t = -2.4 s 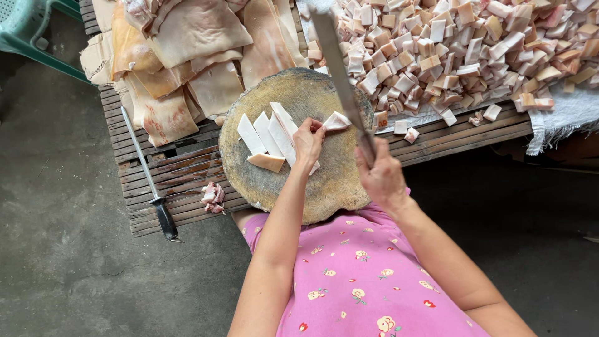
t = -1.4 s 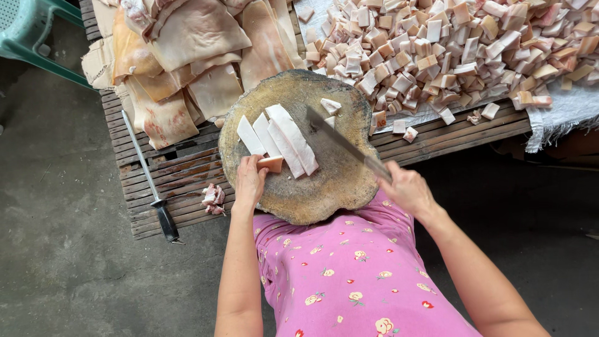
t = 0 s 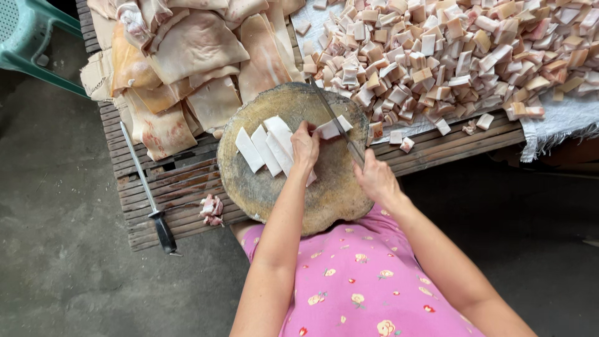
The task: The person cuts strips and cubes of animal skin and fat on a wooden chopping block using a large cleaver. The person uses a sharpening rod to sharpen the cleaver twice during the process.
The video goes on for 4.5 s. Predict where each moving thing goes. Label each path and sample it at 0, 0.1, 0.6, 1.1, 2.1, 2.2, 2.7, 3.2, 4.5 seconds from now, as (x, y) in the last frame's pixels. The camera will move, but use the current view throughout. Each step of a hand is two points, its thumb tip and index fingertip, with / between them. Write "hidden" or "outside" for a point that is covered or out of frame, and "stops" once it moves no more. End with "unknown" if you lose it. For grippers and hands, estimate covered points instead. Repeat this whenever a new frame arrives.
large cleaver: (335, 120) (338, 111) (327, 121) (324, 134) (362, 96) (367, 97) (346, 66) (357, 60) (330, 107)
long white fat strip: (285, 138) (285, 138) (285, 138) (291, 141) (320, 125) (320, 125) (319, 124) (319, 128) (319, 133)
left hand: (317, 129)/(313, 127) (315, 129)/(313, 128) (315, 131)/(316, 128) (309, 153)/(278, 125) (302, 140)/(301, 138) (298, 142)/(296, 139) (290, 137)/(287, 134) (294, 138)/(290, 135) (305, 136)/(302, 136)
right hand: (354, 161)/(366, 159) (359, 155)/(369, 155) (344, 162)/(358, 158) (352, 175)/(363, 169) (375, 147)/(381, 150) (380, 138)/(380, 144) (363, 137)/(373, 131) (368, 130)/(377, 128) (347, 157)/(356, 154)

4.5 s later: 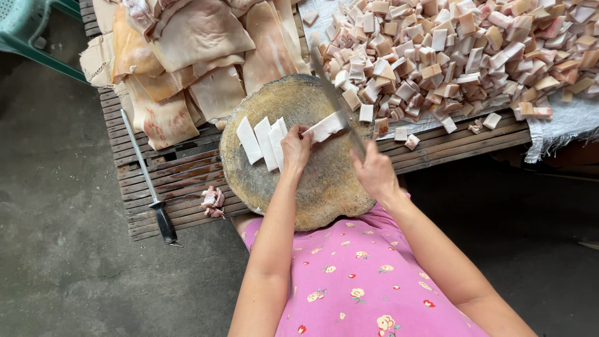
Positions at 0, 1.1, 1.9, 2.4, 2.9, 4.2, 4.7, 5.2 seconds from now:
large cleaver: (337, 101) (328, 80) (350, 153) (366, 116) (370, 113) (341, 108) (337, 115) (329, 121)
white fat strip: (278, 145) (278, 145) (283, 143) (281, 145) (339, 105) (325, 125) stops
left hand: (310, 130)/(307, 130) (314, 128)/(311, 122) (296, 161)/(270, 143) (289, 157)/(278, 155) (321, 121)/(321, 113) (306, 129)/(304, 128) (314, 129)/(314, 127) (316, 128)/(315, 126)
right hand: (353, 153)/(362, 149) (349, 150)/(360, 143) (380, 186)/(392, 182) (380, 165)/(391, 157) (380, 163)/(393, 160) (361, 154)/(372, 153) (354, 158)/(366, 156) (346, 160)/(360, 156)

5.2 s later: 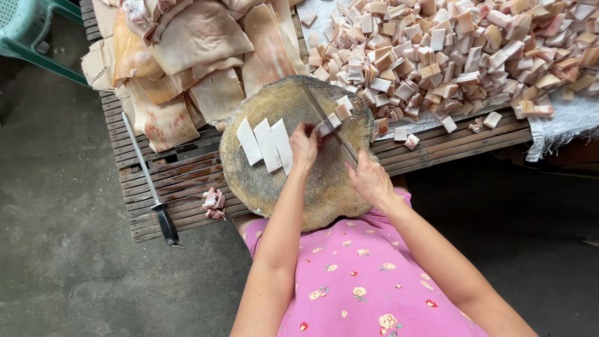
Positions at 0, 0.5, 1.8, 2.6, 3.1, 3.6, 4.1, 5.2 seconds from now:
large cleaver: (328, 123) (338, 126) (361, 108) (342, 72) (335, 74) (330, 83) (329, 107) (361, 113)
white fat strip: (282, 144) (287, 148) (325, 134) (324, 132) (324, 131) (322, 133) (316, 134) hidden
left hand: (315, 129)/(314, 127) (289, 129)/(275, 112) (306, 138)/(300, 136) (308, 134)/(307, 134) (311, 132)/(312, 131) (312, 132)/(313, 128) (311, 130)/(311, 126) (278, 152)/(278, 148)
right hand: (344, 161)/(359, 156) (369, 174)/(378, 168) (377, 165)/(386, 162) (361, 153)/(373, 150) (359, 156)/(369, 148) (357, 158)/(369, 150) (353, 160)/(362, 158) (376, 164)/(388, 162)

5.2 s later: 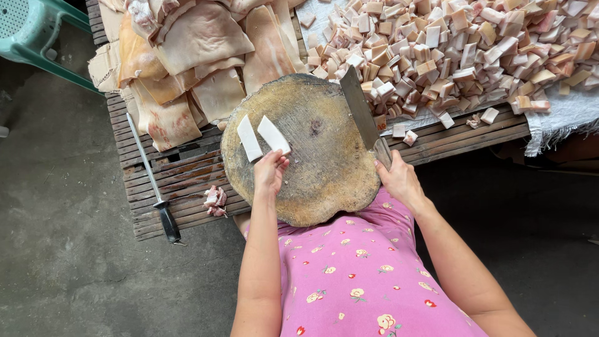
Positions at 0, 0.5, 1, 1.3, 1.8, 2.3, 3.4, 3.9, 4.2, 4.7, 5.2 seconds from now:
large cleaver: (361, 112) (361, 110) (362, 109) (348, 95) (331, 115) (327, 125) (324, 148) (403, 61) (365, 103) (337, 72) (334, 80)
white fat strip: (273, 135) (310, 117) (317, 113) (317, 126) (312, 134) (318, 135) (318, 127) hidden hidden hidden hidden
short white fat strip: (249, 138) (249, 138) (249, 138) (249, 138) (249, 138) (249, 138) (253, 132) (261, 130) (321, 114) (329, 124) (327, 126)
left hand: (280, 152)/(280, 148) (307, 115)/(280, 110) (312, 114)/(294, 104) (307, 127)/(298, 123) (297, 136)/(293, 133) (305, 133)/(304, 132) (258, 139)/(240, 132) (271, 142)/(259, 139) (315, 129)/(314, 126) stops
right hand: (376, 162)/(389, 161) (376, 162)/(389, 158) (377, 162)/(388, 161) (368, 153)/(377, 147) (354, 160)/(363, 157) (349, 168)/(363, 158) (356, 182)/(365, 173) (405, 119)/(414, 122) (376, 157)/(386, 150) (358, 145)/(368, 137) (359, 147)/(367, 141)

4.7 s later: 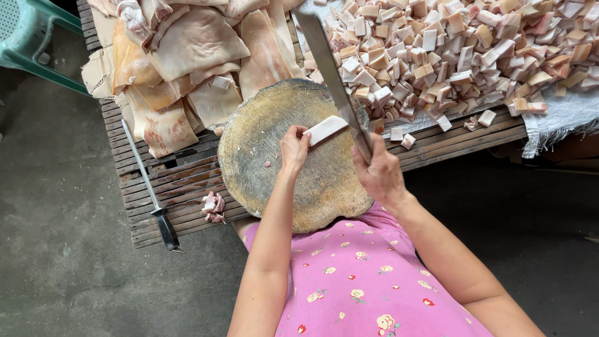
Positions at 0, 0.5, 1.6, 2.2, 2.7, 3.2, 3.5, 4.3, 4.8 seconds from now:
large cleaver: (332, 80) (330, 88) (342, 125) (312, 120) (313, 143) (318, 150) (319, 144) (319, 124) (334, 136)
pale sheet of pork skin: hidden hidden hidden hidden outside outside outside (275, 125) (292, 157)
left hand: (307, 134)/(305, 132) (310, 135)/(308, 131) (286, 148)/(283, 142) (258, 123)/(257, 117) (188, 3)/outside outside outside (283, 165)/(287, 156) (261, 189)/(266, 180)
right hand: (354, 152)/(364, 144) (356, 155)/(363, 148) (373, 161)/(383, 155) (337, 161)/(348, 159) (335, 180)/(345, 171) (338, 186)/(348, 176) (337, 176)/(348, 171) (340, 172)/(350, 171) (353, 187)/(367, 180)

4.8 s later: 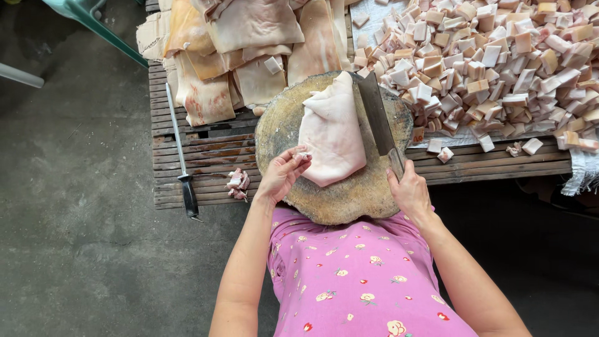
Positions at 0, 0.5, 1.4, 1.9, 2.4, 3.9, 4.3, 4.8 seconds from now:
large cleaver: (378, 117) (375, 121) (387, 110) (393, 107) (358, 135) (382, 115) (377, 116) (380, 58)
pale sheet of pork skin: (332, 131) (332, 131) (338, 99) (329, 138) (322, 138) (321, 137) (321, 139) (326, 137)
small fat scrap: (303, 155) (246, 177) (241, 172) stops
left hand: (298, 155)/(304, 149) (241, 165)/(243, 168) (325, 112)/(326, 103) (318, 100)/(301, 98) (274, 127)/(267, 109) (340, 184)/(351, 178) (314, 108)/(311, 93) (331, 105)/(328, 90)
right hand: (388, 170)/(402, 167) (387, 173)/(403, 168) (393, 163)/(406, 159) (396, 159)/(406, 159) (382, 178)/(392, 174) (393, 166)/(407, 164) (384, 178)/(394, 177) (386, 142)/(396, 139)

